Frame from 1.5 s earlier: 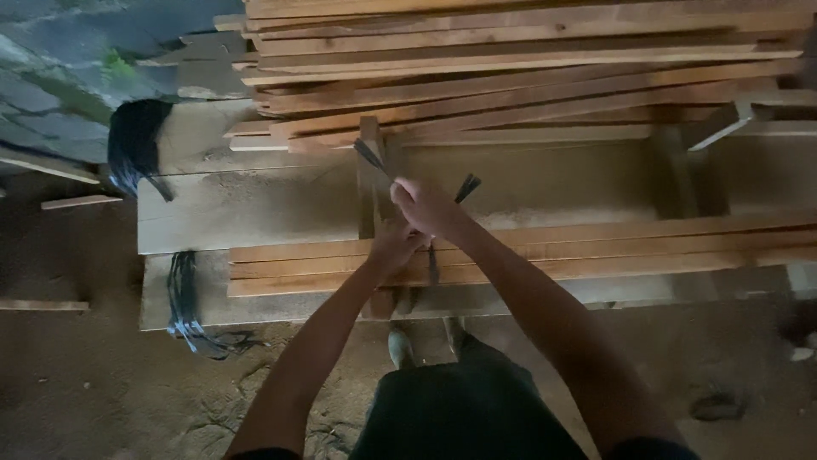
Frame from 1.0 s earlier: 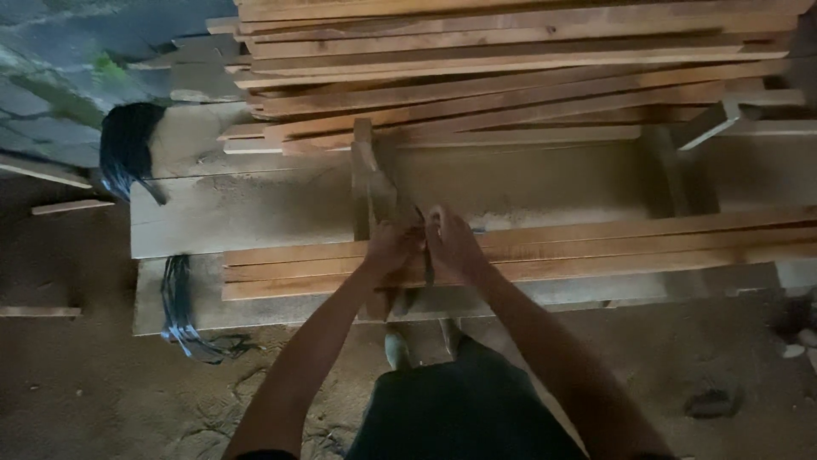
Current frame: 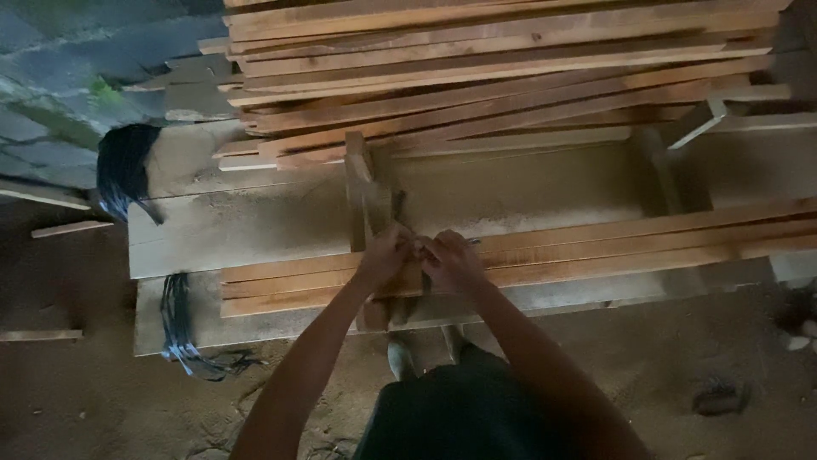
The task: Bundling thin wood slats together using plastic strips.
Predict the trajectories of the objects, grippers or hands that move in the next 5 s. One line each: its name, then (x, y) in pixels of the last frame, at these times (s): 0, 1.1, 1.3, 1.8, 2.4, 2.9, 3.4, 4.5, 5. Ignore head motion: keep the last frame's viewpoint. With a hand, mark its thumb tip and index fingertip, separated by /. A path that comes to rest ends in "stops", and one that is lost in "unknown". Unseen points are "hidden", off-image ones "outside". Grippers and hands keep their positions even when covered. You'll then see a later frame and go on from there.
right hand: (422, 252)/(422, 237) (424, 244)/(433, 243) (429, 240)/(432, 243) (424, 242)/(426, 245) (420, 240)/(418, 235) (422, 240)/(416, 229) (412, 237)/(436, 242) (455, 224)/(440, 224) (418, 200)/(420, 212)

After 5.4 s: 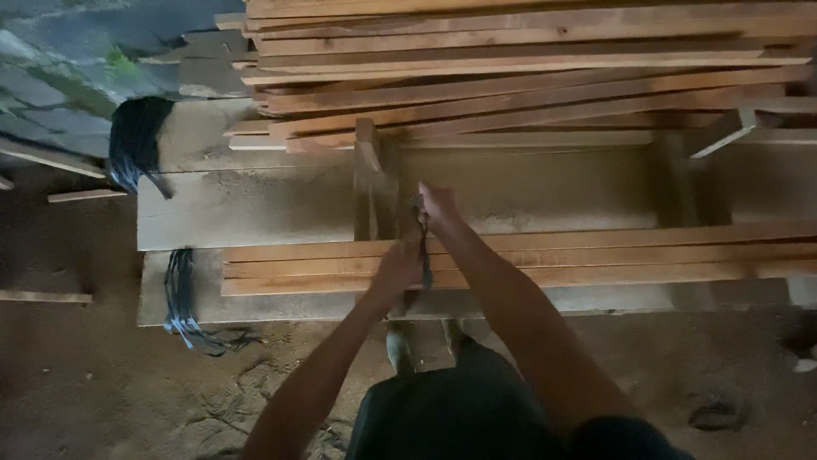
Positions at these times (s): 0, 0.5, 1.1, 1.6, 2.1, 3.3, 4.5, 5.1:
bundle of thin wood slats: (541, 259) (541, 259) (550, 261) (547, 262) (545, 257) (534, 280) (540, 266) (536, 263)
black plastic strip: (424, 243) (427, 238) (432, 249) (436, 250) (433, 247) (444, 269) (449, 262) (448, 259)
left hand: (427, 256)/(417, 255) (429, 280)/(421, 258) (376, 245)/(369, 240) (368, 243)/(362, 250) (364, 241)/(359, 216) (305, 307)/(315, 268) (231, 271)/(230, 269) (215, 289)/(236, 286)
right hand: (421, 185)/(425, 195) (426, 190)/(430, 198) (460, 224)/(469, 225) (452, 231)/(468, 240) (450, 234)/(457, 220) (378, 272)/(394, 267) (388, 271)/(411, 273) (379, 268)/(401, 265)

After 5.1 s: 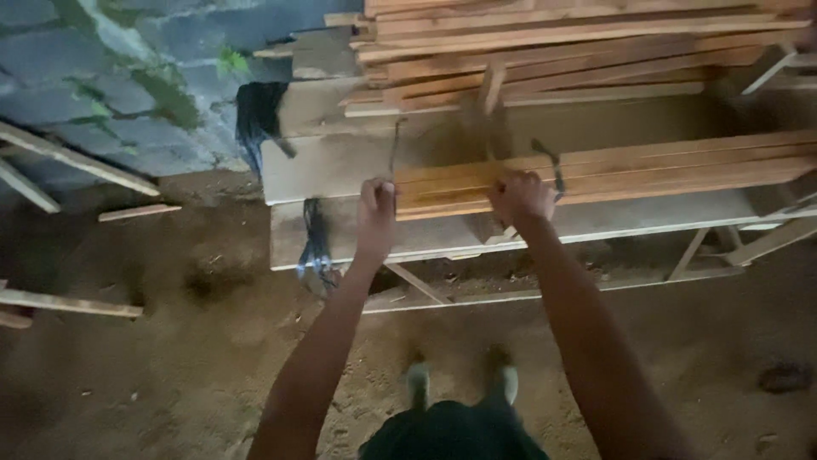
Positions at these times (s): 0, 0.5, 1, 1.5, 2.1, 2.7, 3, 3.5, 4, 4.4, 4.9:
black plastic strip: (557, 169) (539, 164) stops
black plastic strip: (392, 179) (500, 194) (574, 168) (540, 136) (554, 133) (622, 122) (665, 117) (680, 113) (680, 111) (688, 119) (682, 127)
left hand: (388, 179)/(391, 188) (497, 191)/(493, 191) (576, 166)/(570, 165) (514, 122)/(521, 122) (547, 120)/(553, 131) (598, 111)/(601, 119) (680, 117)/(676, 120) (678, 112)/(666, 115) (666, 108)/(666, 111) (647, 124)/(636, 128) (634, 177)/(618, 154)
right hand: (492, 186)/(507, 187) (503, 186)/(503, 180) (571, 174)/(564, 185) (626, 170)/(617, 176) (636, 148)/(632, 145) (728, 133)/(723, 138) (726, 132)/(712, 105) (705, 123)/(697, 111) (695, 118)/(687, 112) (712, 119)/(701, 117) (674, 125)/(663, 131)

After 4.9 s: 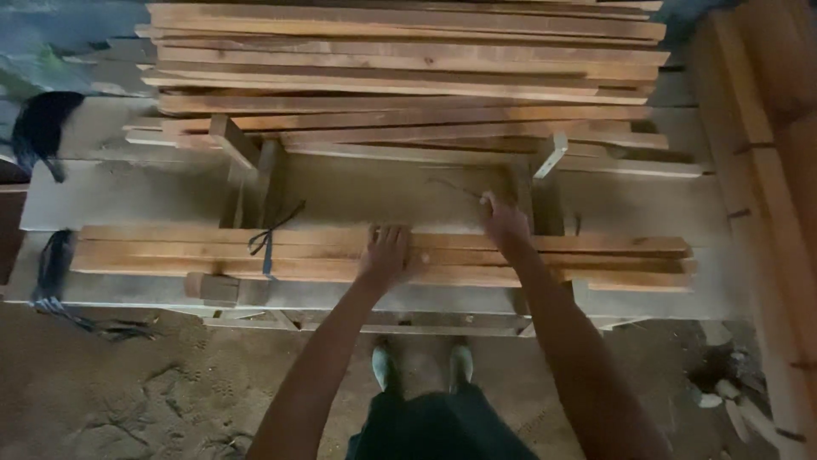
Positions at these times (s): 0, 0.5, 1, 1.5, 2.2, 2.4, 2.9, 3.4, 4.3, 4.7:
black plastic strip: (495, 204) (481, 221) (492, 233) (483, 242) (487, 225) (480, 230) (472, 239) (469, 242) (477, 270) (477, 276)
left hand: (415, 259)/(406, 231) (419, 287)/(405, 234) (410, 268)/(406, 237) (406, 288)/(403, 235) (413, 312)/(424, 285) (427, 332)/(443, 316) (466, 289)/(459, 289) (458, 293)/(461, 290) (462, 298)/(472, 290) (458, 303)/(463, 297)
right hand: (480, 204)/(483, 204) (474, 226)/(482, 229) (462, 236)/(472, 230) (461, 250)/(464, 242) (481, 229)/(480, 225) (476, 233)/(476, 230) (475, 233)/(477, 239) (473, 224)/(479, 233) (487, 246)/(486, 243) (502, 260)/(494, 264)

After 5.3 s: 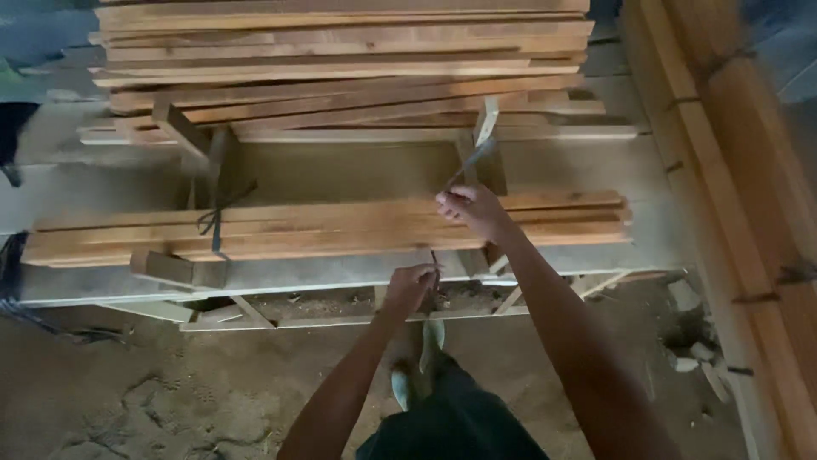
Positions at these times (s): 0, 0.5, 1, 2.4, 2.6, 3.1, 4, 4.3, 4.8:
black plastic strip: (437, 236) (443, 206) (441, 195) (434, 198) (435, 197) (436, 204) (437, 203) (437, 196) (438, 193)
left hand: (437, 273)/(440, 272) (446, 199)/(446, 199) (436, 196)/(435, 186) (433, 191)/(434, 190) (438, 189)/(437, 184) (432, 210)/(441, 204) (438, 200)/(435, 209) (435, 191)/(436, 213) (435, 182)/(437, 188)
right hand: (443, 195)/(445, 199) (450, 196)/(450, 190) (443, 177)/(443, 191) (441, 190)/(440, 197) (438, 181)/(441, 195) (435, 185)/(438, 195) (444, 194)/(434, 191) (444, 184)/(435, 183) (438, 185)/(440, 184)

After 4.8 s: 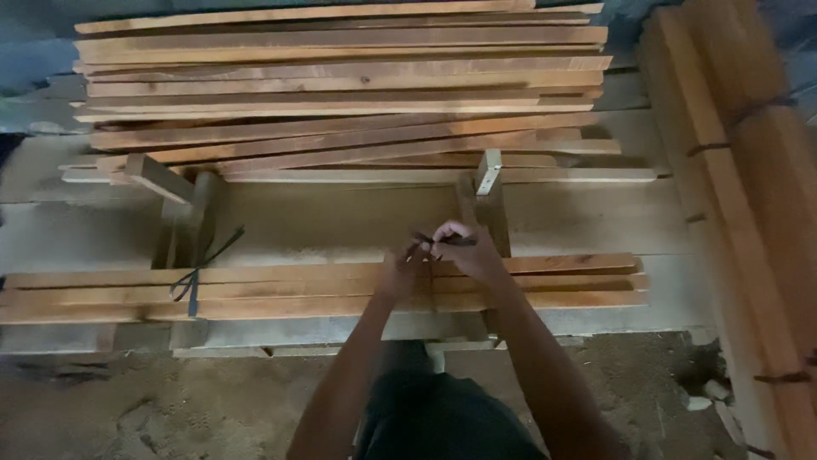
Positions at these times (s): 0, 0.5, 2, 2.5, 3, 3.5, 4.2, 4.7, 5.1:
black plastic strip: (431, 252) (428, 253) (432, 251) (432, 252) (436, 258) (435, 259) (426, 260) (429, 266) (430, 279)
left hand: (428, 240)/(431, 242) (421, 243)/(425, 242) (429, 242)/(434, 244) (422, 240)/(425, 232) (414, 242)/(421, 246) (421, 263)/(421, 267) (416, 253)/(421, 250) (417, 280)/(423, 273) (436, 301)/(436, 300)
right hand: (431, 245)/(433, 243) (435, 243)/(442, 240) (434, 252)/(438, 243) (432, 246)/(431, 245) (445, 242)/(447, 241) (440, 219)/(440, 228) (437, 205)/(435, 212) (424, 212)/(425, 227) (405, 241)/(413, 237)

